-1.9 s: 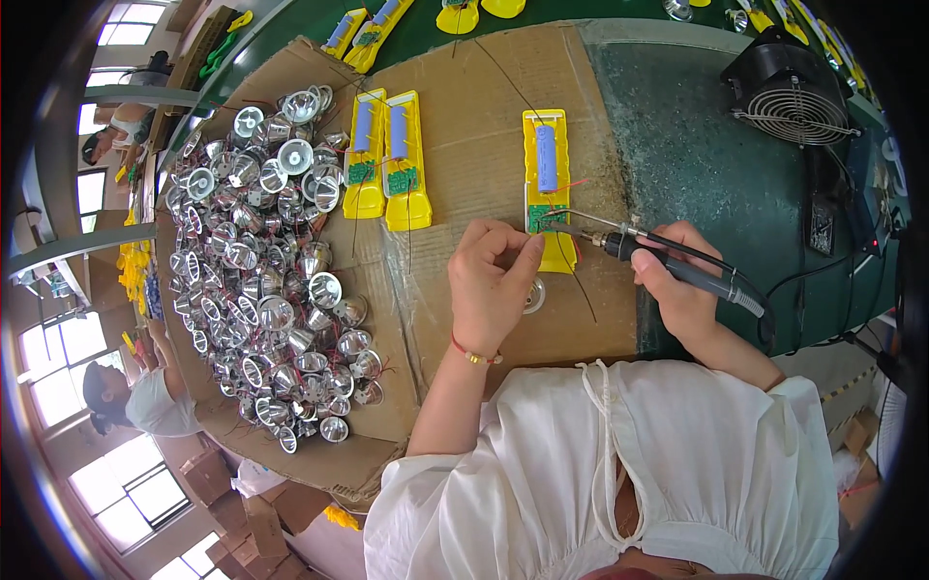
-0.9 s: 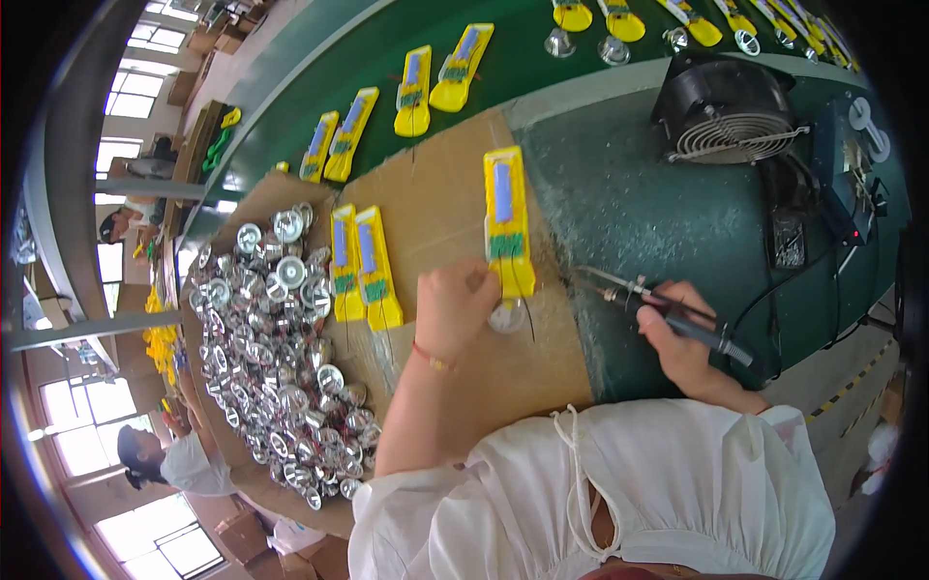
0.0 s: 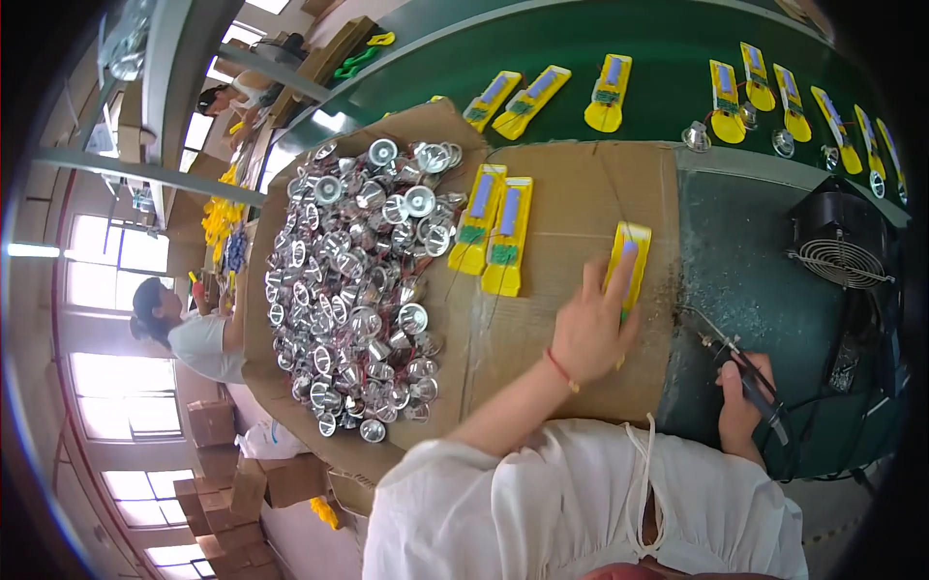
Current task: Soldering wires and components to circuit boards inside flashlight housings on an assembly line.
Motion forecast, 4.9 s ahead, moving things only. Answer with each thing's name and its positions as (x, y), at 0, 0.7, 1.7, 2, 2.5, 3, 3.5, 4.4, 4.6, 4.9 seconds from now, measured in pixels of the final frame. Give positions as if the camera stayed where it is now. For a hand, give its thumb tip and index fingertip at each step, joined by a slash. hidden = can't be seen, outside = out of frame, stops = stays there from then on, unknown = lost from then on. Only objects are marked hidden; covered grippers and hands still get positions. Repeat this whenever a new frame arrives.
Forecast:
soldering iron with solder feed tube: (746, 380) (749, 385) (697, 416) (698, 415) (707, 427) (709, 435) (702, 426) (747, 421) (757, 413) (748, 407)
yellow flashlight housing with battery: (626, 270) (620, 317) (620, 317) (620, 317) (620, 317) (620, 317) (620, 317) (624, 322) (697, 229) (749, 119)
silver reflector cup with wires: hidden hidden (572, 395) (572, 395) (569, 398) hidden hidden (596, 416) (649, 317) (738, 148)
left hand: (634, 291)/(627, 231) (362, 225)/(358, 218) (597, 355)/(588, 358) (600, 355)/(590, 358) (588, 354)/(582, 354) (587, 372)/(588, 362) (612, 361)/(606, 359) (599, 351)/(591, 346) (659, 249)/(649, 255) (659, 94)/(646, 95)
right hand: (729, 363)/(735, 361) (732, 362)/(736, 358) (671, 399)/(681, 398) (674, 397)/(683, 396) (685, 413)/(697, 403) (680, 417)/(693, 410) (675, 407)/(687, 405) (732, 405)/(744, 400) (741, 391)/(750, 390) (726, 388)/(735, 389)

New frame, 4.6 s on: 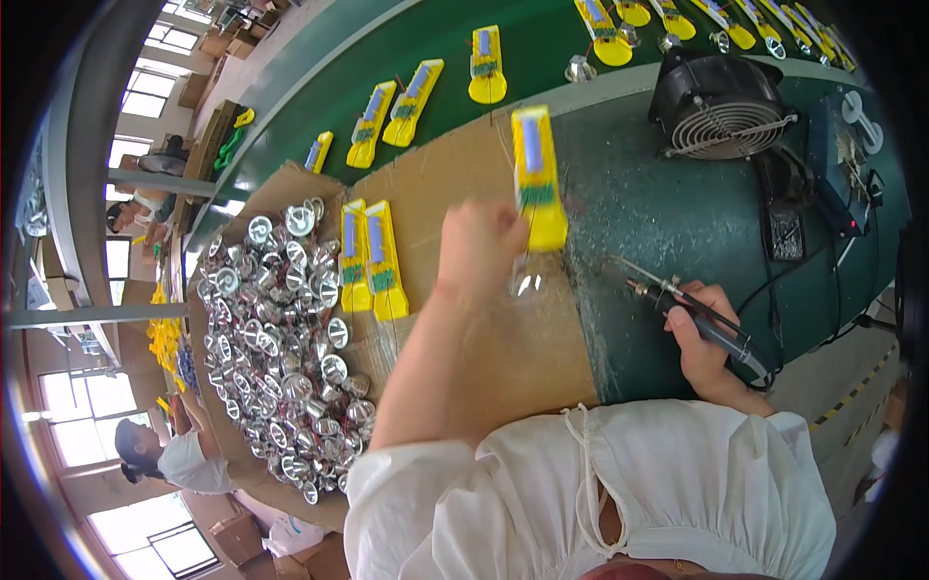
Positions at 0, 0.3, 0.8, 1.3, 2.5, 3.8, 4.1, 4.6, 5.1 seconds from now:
soldering iron with solder feed tube: (700, 322) (689, 319) (694, 301) (699, 305) (634, 329) (631, 322) (626, 316) (659, 314) (670, 305)
yellow flashlight housing with battery: (537, 177) (552, 44) stops
yellow flashlight housing with battery: (486, 64) (486, 64) (479, 251) (516, 78) stops
yellow flashlight housing with battery: (412, 101) (412, 101) (412, 101) (412, 101) (412, 101) (412, 101) (412, 101) (412, 101) (458, 65)
silver reflector cup with wires: (527, 283) (555, 77) stops
silver reflector cup with wires: hidden hidden hidden hidden hidden (469, 353) (472, 349) (474, 351) (480, 105)
left hand: (521, 212)/(517, 222) (475, 68)/(465, 74) (475, 280)/(466, 282) (299, 237)/(295, 241) (498, 310)/(494, 309) (493, 304)/(490, 308) (494, 302)/(489, 307) (491, 302)/(486, 306) (483, 86)/(461, 80)
right hand: (670, 308)/(680, 303) (654, 312)/(666, 309) (674, 290)/(678, 285) (671, 287)/(674, 282) (590, 320)/(603, 312) (589, 311)/(600, 305) (586, 306)/(597, 303) (625, 300)/(636, 296) (636, 296)/(647, 292)

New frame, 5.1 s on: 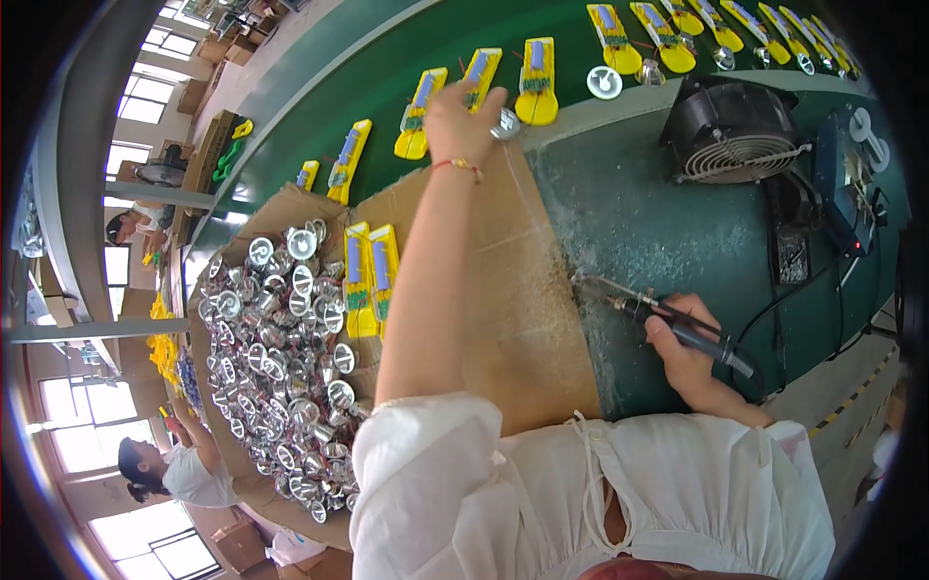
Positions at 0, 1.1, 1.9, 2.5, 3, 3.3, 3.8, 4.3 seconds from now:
soldering iron with solder feed tube: (682, 329) (698, 326) (688, 334) (682, 343) (636, 366) (632, 365) (649, 355) (655, 350)
yellow flashlight housing with battery: (478, 77) (508, 297) stops
silver reflector cup with wires: hidden (275, 309) (402, 368) (396, 373) (512, 389) (516, 385) (514, 386) (506, 385)
left hand: (503, 100)/(480, 92) (282, 315)/(273, 313) (431, 348)/(395, 345) (401, 353)/(397, 348) (511, 350)/(505, 353) (512, 344)/(506, 347) (511, 340)/(503, 345) (490, 331)/(477, 330)
right hand: (650, 320)/(660, 316) (668, 308)/(671, 305) (659, 320)/(664, 313) (653, 332)/(659, 323) (595, 357)/(607, 347) (592, 356)/(604, 349) (611, 342)/(621, 334) (618, 338)/(627, 330)

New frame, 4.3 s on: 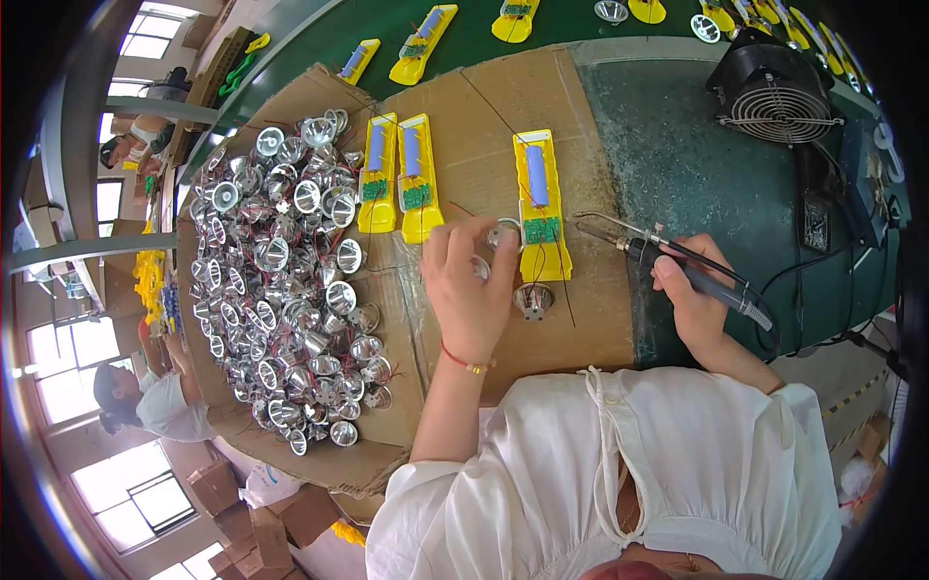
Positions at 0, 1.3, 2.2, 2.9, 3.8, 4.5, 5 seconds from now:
soldering iron with solder feed tube: (694, 277) (664, 275) (686, 282) (725, 271) (729, 263) (728, 293) (683, 292)
yellow flashlight housing with battery: (540, 204) (540, 204) (540, 204) (528, 83) (534, 14) stops
yellow flashlight housing with battery: (515, 16) (515, 16) (515, 16) (515, 16) (546, 101) (555, 201) (555, 201)
silver reflector cup with wires: (533, 300) (537, 307) (534, 308) (548, 167) (523, 47) stops
silver reflector cup with wires: (504, 235) (418, 283) (418, 283) (418, 283) (418, 283) (452, 269) hidden
silver reflector cup with wires: (478, 267) (439, 319) stops
left hand: (521, 238)/(506, 236) (533, 253)/(526, 254) (533, 252)/(527, 254) (503, 127)/(497, 138) (551, 161)/(539, 159) (475, 252)/(472, 250) (534, 251)/(530, 255)
right hand: (657, 258)/(666, 253) (623, 261)/(632, 257) (647, 264)/(659, 256) (689, 246)/(698, 245) (697, 240)/(703, 238) (691, 269)/(698, 263) (644, 276)/(656, 271)

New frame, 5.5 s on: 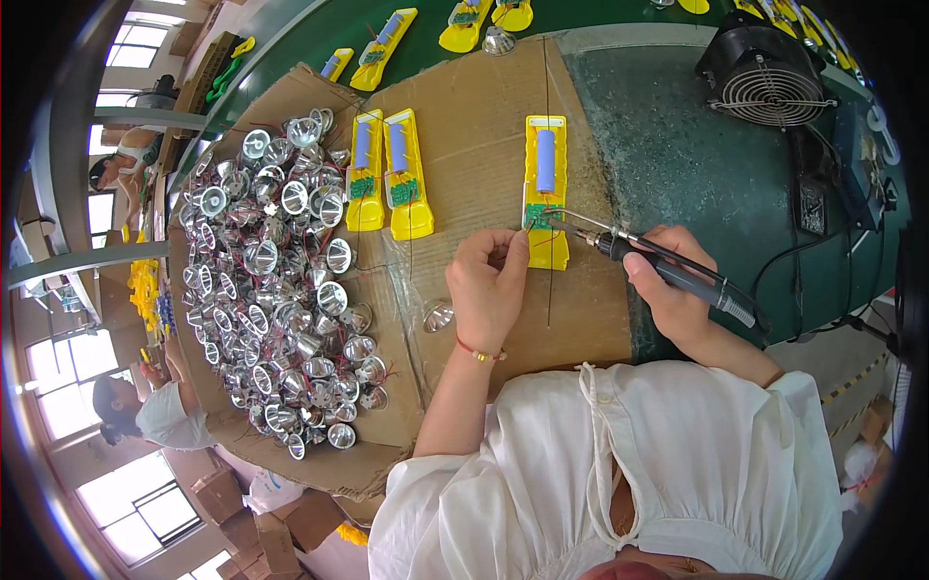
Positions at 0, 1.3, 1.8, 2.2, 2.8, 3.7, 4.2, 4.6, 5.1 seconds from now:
soldering iron with solder feed tube: (671, 271) (680, 275) (680, 276) (697, 274) (712, 268) (722, 251) (718, 267) (658, 266) (665, 252)
yellow flashlight housing with battery: (546, 191) (546, 191) (546, 191) (543, 190) outside (620, 2) stops
silver reflector cup with wires: hidden (504, 271) (533, 192) (557, 124) (589, 27) stops
silver reflector cup with wires: (437, 315) (437, 315) (437, 315) (437, 315) (437, 315) (437, 315) (493, 302) hidden hidden
left hand: (520, 232)/(515, 237) (523, 240)/(517, 240) (530, 242)/(522, 243) (525, 241)/(518, 242) outside/(525, 6) (420, 296)/(407, 290) (488, 261)/(483, 261) (511, 236)/(507, 241) (515, 235)/(513, 246)
right hand: (628, 254)/(639, 250) (637, 257)/(650, 253) (640, 257)/(651, 254) (662, 254)/(672, 249) (673, 241)/(681, 241) (688, 228)/(692, 227) (684, 245)/(688, 241) (619, 255)/(631, 244) (619, 238)/(631, 235)

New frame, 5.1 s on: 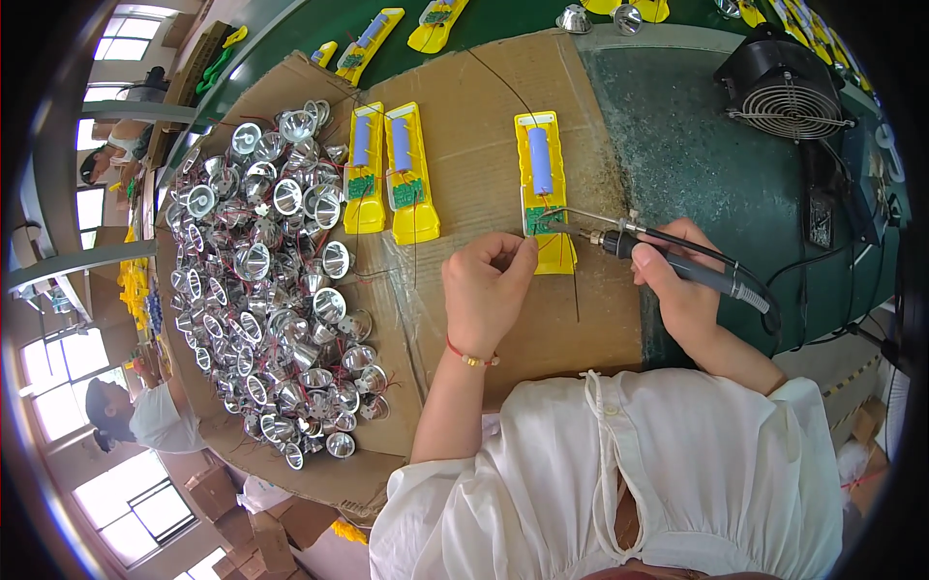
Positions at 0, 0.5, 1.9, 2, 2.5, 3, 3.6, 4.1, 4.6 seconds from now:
soldering iron with solder feed tube: (682, 265) (699, 271) (721, 278) (728, 275) (722, 264) (721, 255) (729, 262) (703, 276) (682, 271)
yellow flashlight housing with battery: (544, 193) (544, 193) (544, 193) (549, 182) outside stops
yellow flashlight housing with battery: (438, 20) (438, 20) (438, 20) (438, 20) (478, 0) (534, 186) stops
silver reflector cup with wires: hidden hidden (528, 296) (541, 287) outside stops
silver reflector cup with wires: hidden hidden hidden hidden hidden (334, 255) (335, 254) (504, 282) (528, 288)
left hand: (526, 241)/(523, 251) (534, 243)/(527, 241) (530, 247)/(520, 249) (533, 228)/(526, 232) (481, 40)/(456, 20) (353, 241)/(337, 231) (366, 261)/(357, 251) (482, 249)/(474, 240) (529, 236)/(520, 233)
right hand: (637, 249)/(648, 246) (659, 251)/(669, 246) (689, 256)/(698, 251) (692, 251)/(700, 248) (686, 243)/(693, 242) (700, 230)/(698, 230) (700, 239)/(700, 241) (667, 254)/(674, 248) (634, 254)/(648, 247)

